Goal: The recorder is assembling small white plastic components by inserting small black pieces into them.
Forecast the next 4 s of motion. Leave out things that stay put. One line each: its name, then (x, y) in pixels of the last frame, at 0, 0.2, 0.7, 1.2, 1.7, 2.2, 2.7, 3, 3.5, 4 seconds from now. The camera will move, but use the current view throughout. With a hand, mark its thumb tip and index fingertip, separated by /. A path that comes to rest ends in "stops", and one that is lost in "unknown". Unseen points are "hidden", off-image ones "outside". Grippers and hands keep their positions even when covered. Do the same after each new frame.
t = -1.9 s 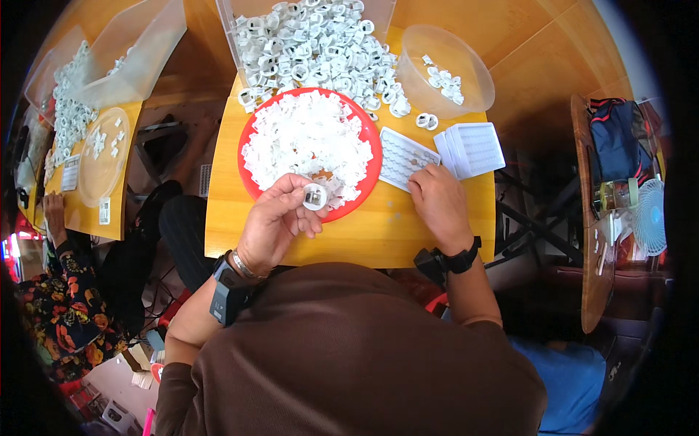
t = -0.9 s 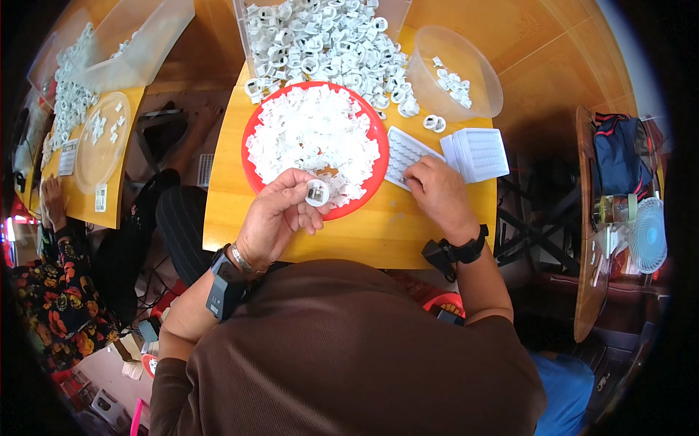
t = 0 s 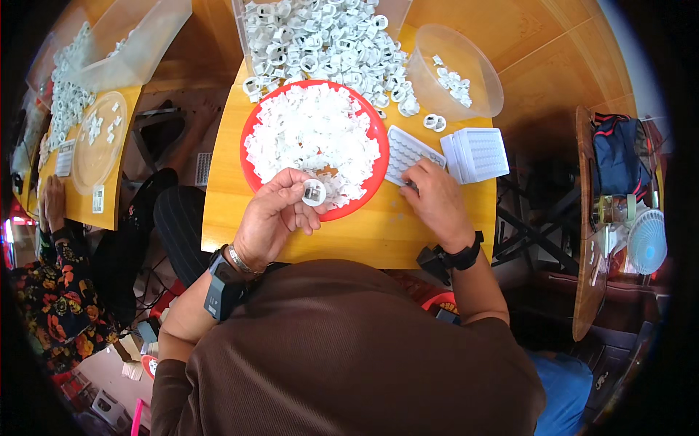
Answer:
round white plastic housing: (313, 193) (314, 193) (313, 192) (313, 202) (316, 211) (316, 193) (317, 197) (319, 200) (320, 205) (319, 196)
left hand: (294, 181)/(309, 184) (294, 180)/(308, 184) (293, 181)/(308, 182) (291, 191)/(312, 192) (293, 199)/(315, 199) (297, 186)/(311, 185) (304, 189)/(311, 189) (310, 193)/(316, 195) (314, 197)/(320, 200) (307, 193)/(320, 189)
right hand: (407, 190)/(409, 180) (407, 189)/(410, 181) (409, 185)/(409, 178) (331, 194)/(321, 192) (330, 207)/(320, 202) (340, 192)/(340, 187) (333, 194)/(334, 192) (332, 198)/(331, 198) (331, 204)/(332, 201) (324, 196)/(328, 190)

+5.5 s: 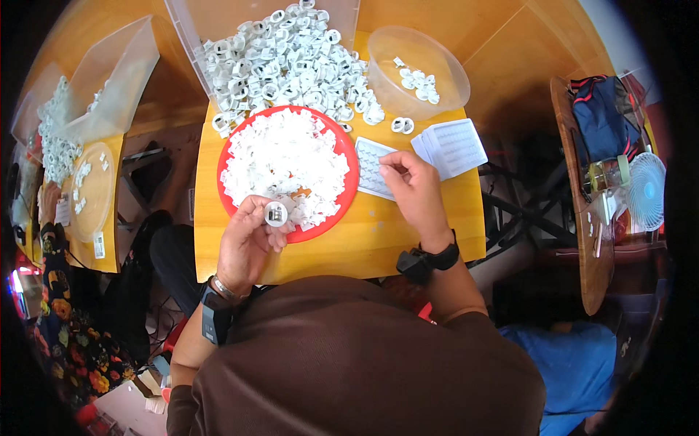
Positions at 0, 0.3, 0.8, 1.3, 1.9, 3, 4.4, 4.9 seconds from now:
small white plastic cover: hidden hidden (308, 185) (291, 190) (290, 199) (288, 211) stops
left hand: (259, 207)/(272, 208) (255, 208)/(269, 208) (257, 208)/(269, 208) (258, 207)/(271, 207) (258, 208)/(272, 207) (271, 209)/(283, 207) (283, 219)/(292, 198) (278, 219)/(286, 195)
right hand: (382, 170)/(381, 165) (337, 194)/(337, 186) (313, 184)/(313, 181) (300, 190)/(295, 192) (294, 197)/(291, 195) (301, 208)/(294, 204) (295, 207)/(302, 199) (294, 204)/(296, 196)

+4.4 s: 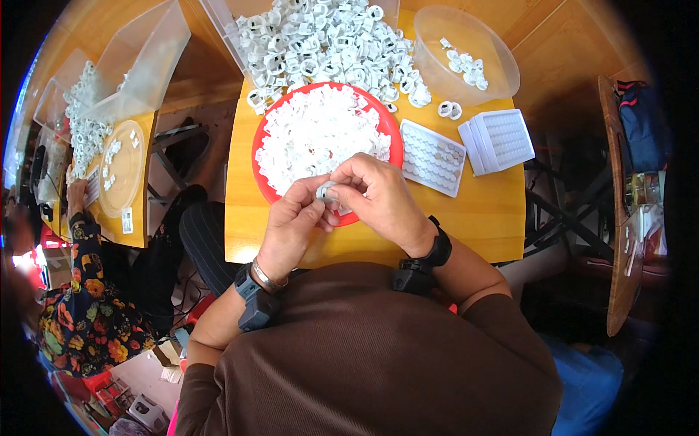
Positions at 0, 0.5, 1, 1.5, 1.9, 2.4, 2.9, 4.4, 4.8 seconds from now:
round white plastic housing: (444, 109) (444, 109) (444, 109) (444, 109) (444, 109) (444, 109) (444, 109) hidden (414, 125)
left hand: (319, 202)/(330, 180) (314, 202)/(324, 177) (314, 209)/(326, 179) (317, 211)/(331, 185) (311, 200)/(325, 189) (311, 211)/(325, 188) (303, 208)/(314, 182) (310, 209)/(326, 195) (309, 196)/(324, 179)
right hand: (333, 190)/(341, 183) (332, 187)/(334, 179) (332, 199)/(336, 189) (330, 198)/(337, 192) (332, 193)/(331, 188) (336, 193)/(335, 187) (482, 65)/(481, 63) (442, 117)/(442, 122) (424, 116)/(421, 115)

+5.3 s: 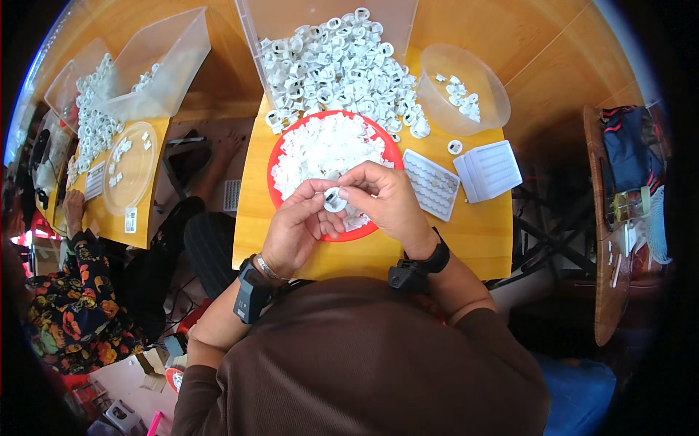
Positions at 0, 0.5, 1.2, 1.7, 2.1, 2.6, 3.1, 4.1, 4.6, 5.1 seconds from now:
round white plastic housing: (334, 199) (325, 201) (289, 191) (291, 191) (293, 190) (296, 197) (315, 210) (317, 209) (324, 210) (324, 217)
left hand: (319, 192)/(336, 189) (307, 195)/(320, 195) (272, 187)/(290, 185) (271, 185)/(287, 182) (274, 186)/(290, 184) (279, 190)/(296, 191) (299, 202)/(316, 202) (300, 202)/(317, 201) (311, 207)/(324, 202) (310, 211)/(323, 210)
right hand: (343, 190)/(340, 186) (338, 191)/(337, 185) (340, 201)/(339, 194) (428, 170)/(429, 167) (441, 178)/(443, 180) (428, 176)/(432, 178) (424, 171)/(429, 173) (423, 166)/(425, 161) (337, 209)/(338, 206) (334, 219)/(341, 212)

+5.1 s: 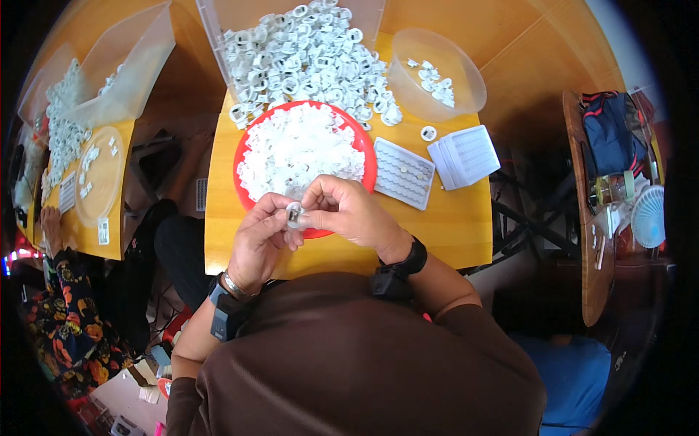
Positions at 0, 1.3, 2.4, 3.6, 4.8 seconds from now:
round white plastic housing: (295, 215) (291, 206) (295, 210) (291, 211) (276, 205)
left hand: (280, 209)/(293, 207) (272, 204)/(289, 197) (281, 207)/(297, 202) (277, 206)/(288, 201) (260, 199)/(272, 200)
right hand: (306, 215)/(312, 208) (313, 198)/(313, 194) (301, 208)/(306, 202) (297, 210)/(297, 202) (325, 207)/(319, 200)

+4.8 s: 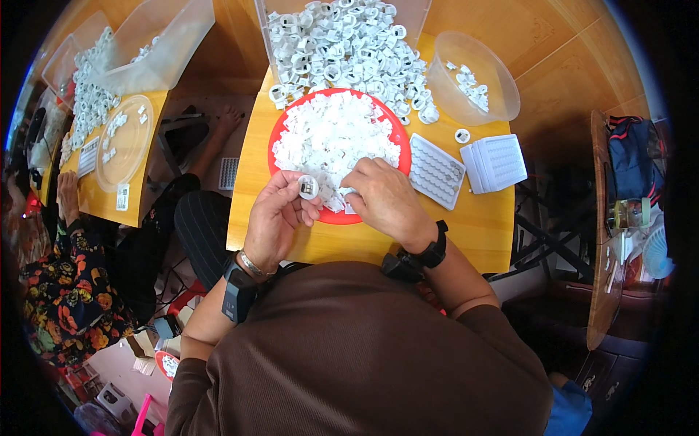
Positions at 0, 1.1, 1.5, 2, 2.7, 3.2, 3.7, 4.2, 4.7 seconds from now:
round white plastic housing: (308, 187) (304, 188) (304, 188) (305, 189) (307, 190) (322, 193) (324, 200) (330, 211) (323, 201)
small white plastic cover: hidden hidden hidden hidden (342, 171) (330, 180) (330, 183) (330, 188) (332, 175)
right hand: (355, 196)/(350, 188) (352, 190)/(347, 187) (347, 191)/(347, 190) (343, 194)/(348, 192) (346, 174)/(347, 173) (341, 189)/(337, 185) (338, 196)/(332, 185) (339, 195)/(334, 193) (343, 179)/(333, 175)

